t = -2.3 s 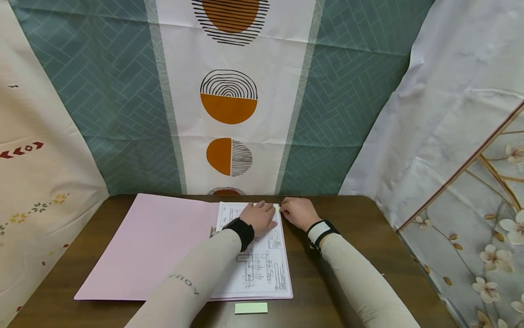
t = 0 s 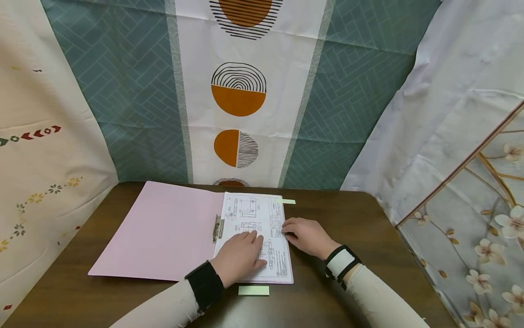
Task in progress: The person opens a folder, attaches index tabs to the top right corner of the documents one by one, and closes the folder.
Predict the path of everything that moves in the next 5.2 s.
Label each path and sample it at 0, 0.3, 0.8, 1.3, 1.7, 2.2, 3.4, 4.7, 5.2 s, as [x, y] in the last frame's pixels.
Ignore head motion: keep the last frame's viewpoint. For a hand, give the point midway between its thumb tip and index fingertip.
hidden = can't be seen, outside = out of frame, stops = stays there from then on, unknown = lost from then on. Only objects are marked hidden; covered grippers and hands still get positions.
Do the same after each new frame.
white technical drawing sheet: [251, 233] [251, 233] [251, 233] [251, 233] [251, 233] [254, 236] [240, 216] [203, 225] [193, 228]
green index tab: [287, 201] [287, 201] [287, 201] [287, 201] [287, 201] [287, 201] [242, 161] [192, 177] [180, 188]
left hand: [261, 252] [261, 264] [261, 274] [261, 275] [261, 274] [261, 269] [220, 250] [181, 250] [200, 241]
right hand: [282, 237] [282, 248] [283, 263] [286, 270] [286, 271] [287, 265] [280, 277] [280, 276] [279, 272]

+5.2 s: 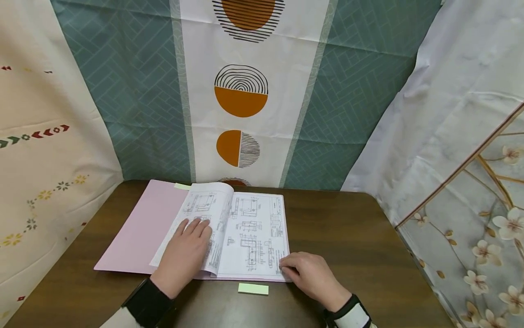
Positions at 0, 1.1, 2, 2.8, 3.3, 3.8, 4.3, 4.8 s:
left hand: [202, 238] [228, 240] [230, 242] [238, 245] [250, 285] [246, 290] stops

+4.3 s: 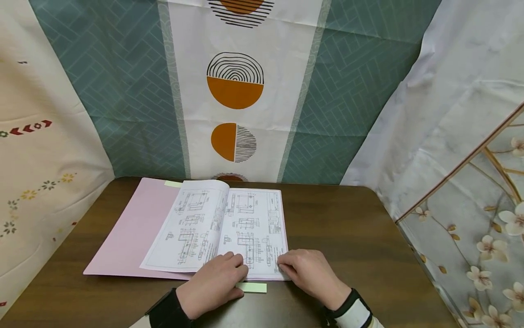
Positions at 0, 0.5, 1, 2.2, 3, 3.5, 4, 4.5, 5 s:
green index tab pad: [252, 287] [252, 287] [252, 287] [254, 281] [254, 259] [258, 248] [258, 237] [256, 232] [253, 232]
left hand: [241, 291] [240, 291] [241, 291] [241, 282] [243, 262] [248, 251] [250, 242] [248, 236] [247, 236]
right hand: [276, 268] [276, 268] [275, 269] [273, 266] [256, 263] [257, 255] [258, 244] [259, 236] [258, 234]

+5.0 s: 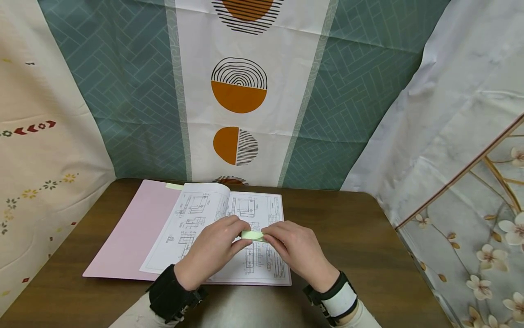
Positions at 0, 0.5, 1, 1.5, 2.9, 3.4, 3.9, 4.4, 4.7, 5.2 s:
green index tab pad: [254, 236] [255, 237] [255, 239] [257, 242] [253, 244] [247, 267] [251, 286] [251, 290] stops
green index tab: hidden hidden hidden [258, 239] [262, 229] [266, 229] stops
left hand: [248, 240] [250, 241] [251, 243] [251, 246] [244, 249] [239, 270] [245, 287] [241, 292] [240, 292] [242, 288]
right hand: [259, 238] [261, 240] [261, 242] [262, 241] [268, 232] stops

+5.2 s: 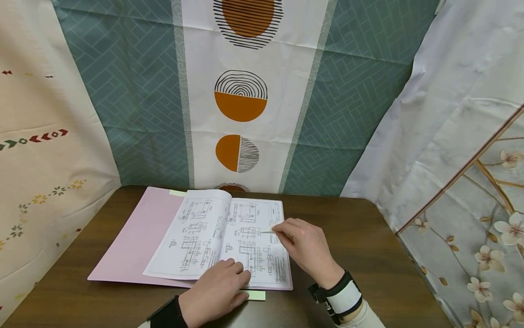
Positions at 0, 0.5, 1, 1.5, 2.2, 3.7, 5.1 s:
green index tab: [268, 232] [276, 233] [277, 231] [278, 227] [282, 214] [279, 205] [279, 206]
left hand: [244, 291] [247, 256] [236, 257] stops
right hand: [273, 234] [280, 234] [279, 233] [281, 228] [285, 215] [282, 206] [281, 210]

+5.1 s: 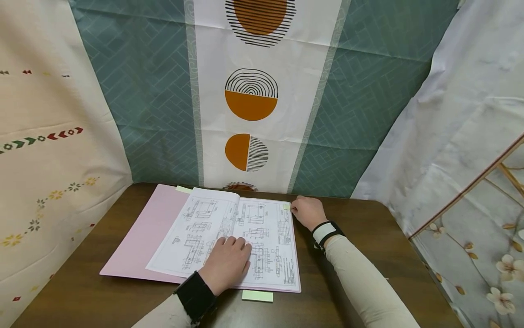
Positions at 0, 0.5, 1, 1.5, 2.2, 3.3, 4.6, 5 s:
left hand: [246, 257] [261, 242] [282, 226] [286, 222] [284, 216] [283, 216] [260, 248] [256, 268]
right hand: [290, 211] [291, 211] [291, 210] [290, 211] [290, 211] [290, 211] [289, 225] [290, 242]

